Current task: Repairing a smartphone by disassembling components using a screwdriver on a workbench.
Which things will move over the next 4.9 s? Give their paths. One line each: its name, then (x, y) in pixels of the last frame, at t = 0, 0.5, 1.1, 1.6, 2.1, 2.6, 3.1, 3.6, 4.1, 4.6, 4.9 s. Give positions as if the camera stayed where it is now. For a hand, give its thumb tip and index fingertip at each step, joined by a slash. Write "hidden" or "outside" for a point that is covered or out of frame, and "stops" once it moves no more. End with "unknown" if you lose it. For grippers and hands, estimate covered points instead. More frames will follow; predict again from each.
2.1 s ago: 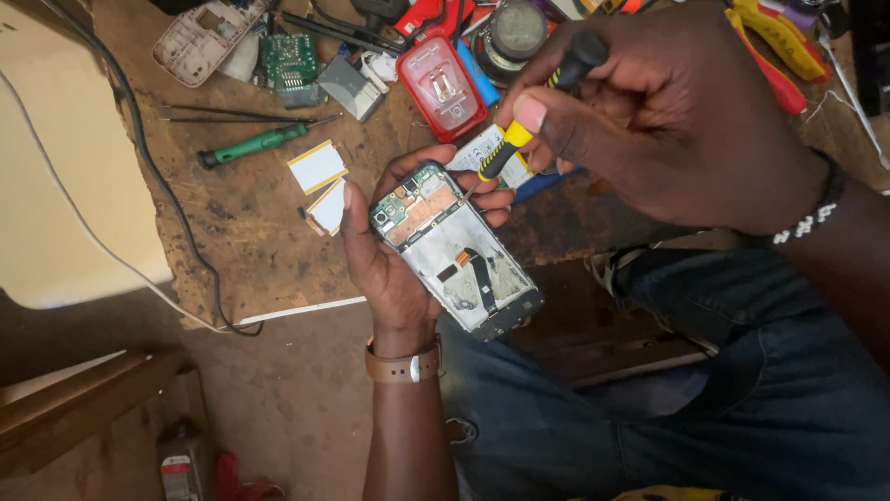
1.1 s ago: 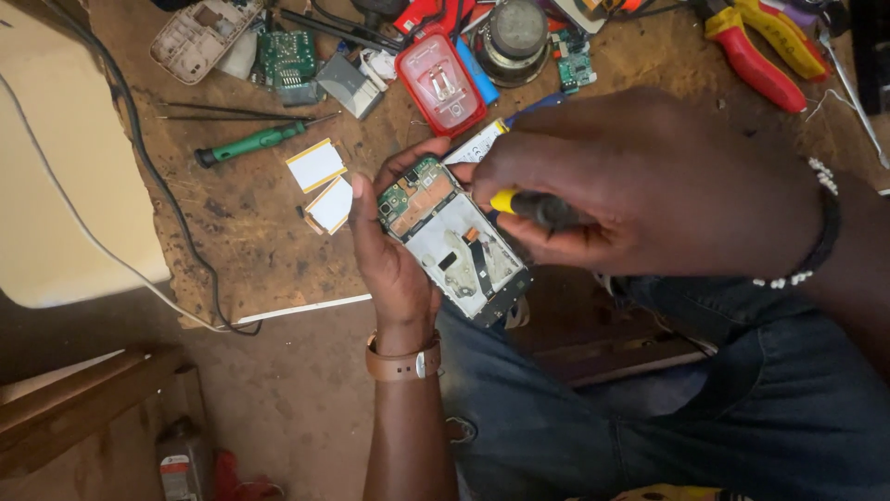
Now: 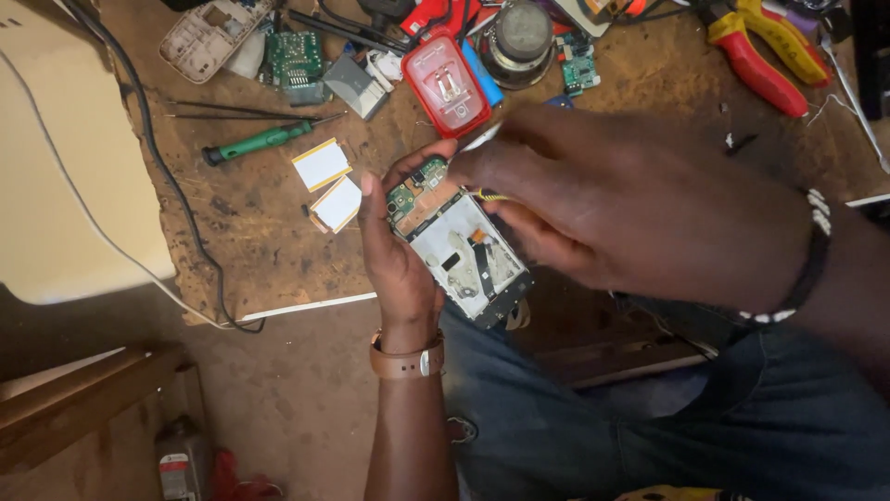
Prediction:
yellow and black screwdriver: (492, 196) hidden hidden (485, 188) (485, 185) (484, 193) (483, 189) (483, 186) (559, 123) (629, 64) (607, 67)
right hand: (510, 209)/(468, 175) (500, 198)/(490, 185) (520, 209)/(477, 206) (500, 213)/(485, 172) (491, 203)/(493, 168) (496, 205)/(485, 172) (524, 197)/(463, 191) (487, 196)/(497, 166) (519, 197)/(455, 168) (620, 100)/(617, 69) (602, 88)/(590, 72)

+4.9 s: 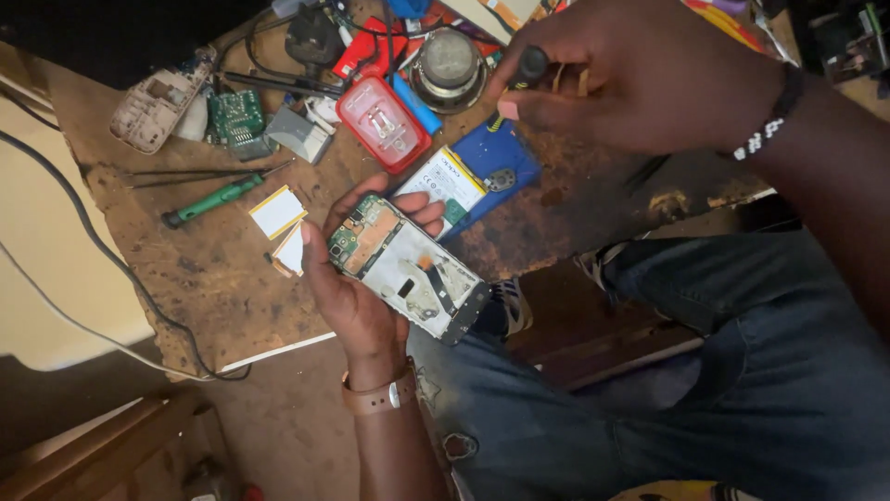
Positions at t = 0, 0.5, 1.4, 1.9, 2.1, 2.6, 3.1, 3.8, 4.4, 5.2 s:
yellow and black screwdriver: (517, 92) (498, 109) (497, 108) (497, 105) (503, 99) (461, 176) (435, 194) (428, 198) stops
left hand: (307, 229)/(383, 182) (306, 228)/(381, 183) (306, 225)/(381, 182) (305, 228)/(380, 183) (300, 229)/(379, 183) (309, 229)/(407, 188) stops
right hand: (513, 114)/(506, 97) (505, 131)/(483, 101) (505, 131)/(482, 103) (499, 126)/(483, 101) (510, 111)/(495, 82) (470, 178)/(450, 154) (438, 197)/(431, 193) (433, 203)/(426, 198) (431, 208)/(409, 194) (438, 212)/(422, 196)

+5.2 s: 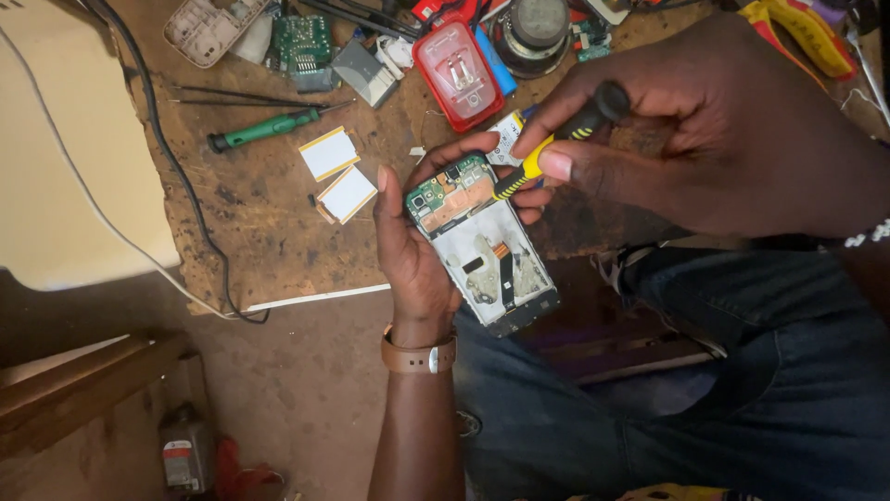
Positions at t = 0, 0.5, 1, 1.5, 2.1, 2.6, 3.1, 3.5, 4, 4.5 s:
yellow and black screwdriver: (540, 153) (549, 232) (529, 220) (532, 214) (536, 209) (510, 211) (483, 214) (516, 211) (515, 208) (512, 206)
left hand: (388, 169)/(493, 146) (384, 169)/(470, 142) (393, 166)/(469, 143) (389, 169)/(471, 143) (384, 168)/(468, 143) (382, 166)/(468, 144) (374, 170)/(465, 147) (377, 170)/(469, 149) (373, 169)/(464, 145) (376, 165)/(469, 141)
right hand: (553, 165)/(527, 150) (568, 255)/(508, 236) (552, 240)/(573, 212) (516, 246)/(570, 194) (562, 227)/(541, 243) (536, 251)/(500, 231) (505, 234)/(477, 192) (527, 219)/(477, 210) (501, 240)/(485, 181) (530, 222)/(490, 214)

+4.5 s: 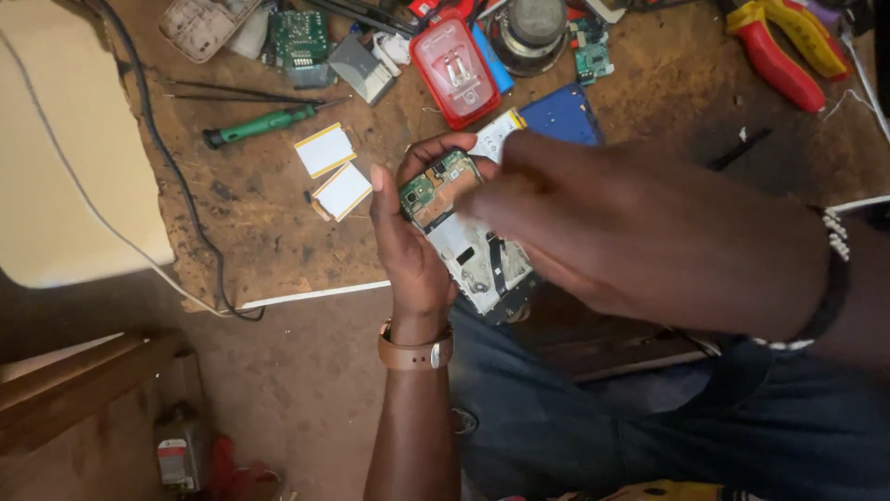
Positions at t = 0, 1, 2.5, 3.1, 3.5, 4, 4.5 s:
opened smartphone: (471, 237) (468, 238) (485, 234) (489, 231) (486, 232) (479, 232) (497, 247)
yellow and black screwdriver: (509, 209) (502, 204) (639, 74) (604, 82) (599, 89) (610, 80) (590, 131)
left hand: (375, 167)/(467, 144) (371, 169)/(462, 145) (438, 172)/(462, 144) (441, 171)/(463, 141) (440, 172)/(466, 141) (392, 164)/(469, 137) (414, 169)/(500, 150)
right hand: (528, 225)/(488, 217) (498, 225)/(489, 188) (632, 107)/(621, 73) (607, 113)/(586, 73) (599, 118)/(582, 79) (603, 109)/(590, 73) (609, 122)/(571, 95)

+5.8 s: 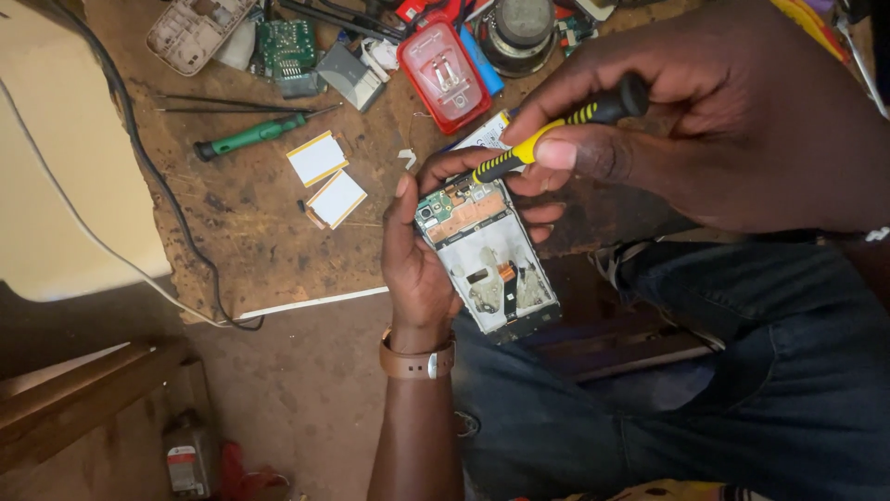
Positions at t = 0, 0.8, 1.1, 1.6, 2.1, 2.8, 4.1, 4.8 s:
yellow and black screwdriver: (535, 143) (537, 144) (538, 196) (530, 208) (522, 189) (514, 196) (508, 198) (477, 197)
left hand: (407, 179)/(492, 154) (411, 178)/(499, 157) (410, 177)/(491, 154) (423, 200)/(458, 169) (424, 227)/(419, 182) (435, 217)/(418, 174) (423, 231)/(419, 181) (428, 225)/(426, 178)
right hand: (557, 161)/(516, 129) (548, 163)/(522, 143) (546, 225)/(508, 191) (534, 231)/(473, 167) (530, 198)/(459, 156) (532, 211)/(450, 161) (529, 206)/(445, 172) (521, 212)/(429, 169)

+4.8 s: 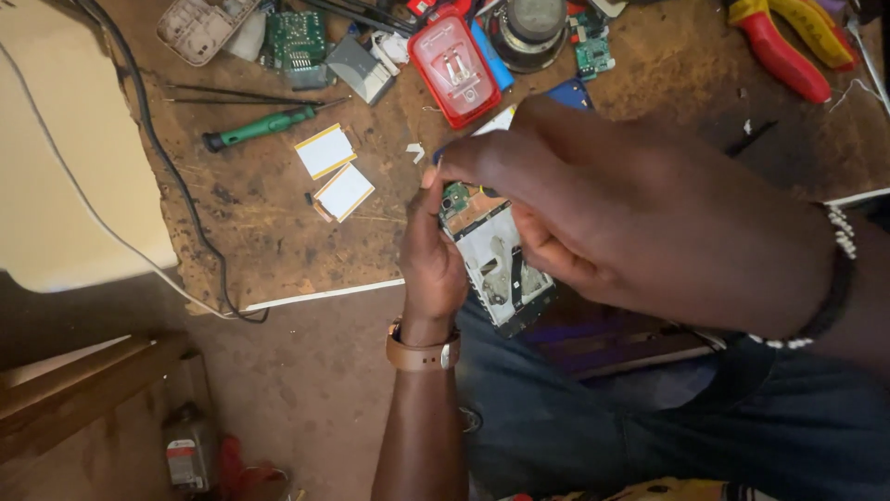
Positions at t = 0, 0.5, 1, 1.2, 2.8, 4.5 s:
opened smartphone: (495, 253) (493, 254) (491, 237) (493, 235) (506, 248) (499, 250)
yellow and black screwdriver: (492, 192) (508, 187) (640, 69) (637, 56) hidden (618, 92)
left hand: (436, 221)/(434, 174) (429, 229)/(428, 177) (403, 175)/(482, 147) (396, 177)/(481, 148) (416, 174)/(511, 126) (386, 175)/(500, 115)
right hand: (535, 207)/(446, 163) (531, 192)/(460, 165) (624, 100)/(609, 61) (634, 77)/(619, 48) unknown

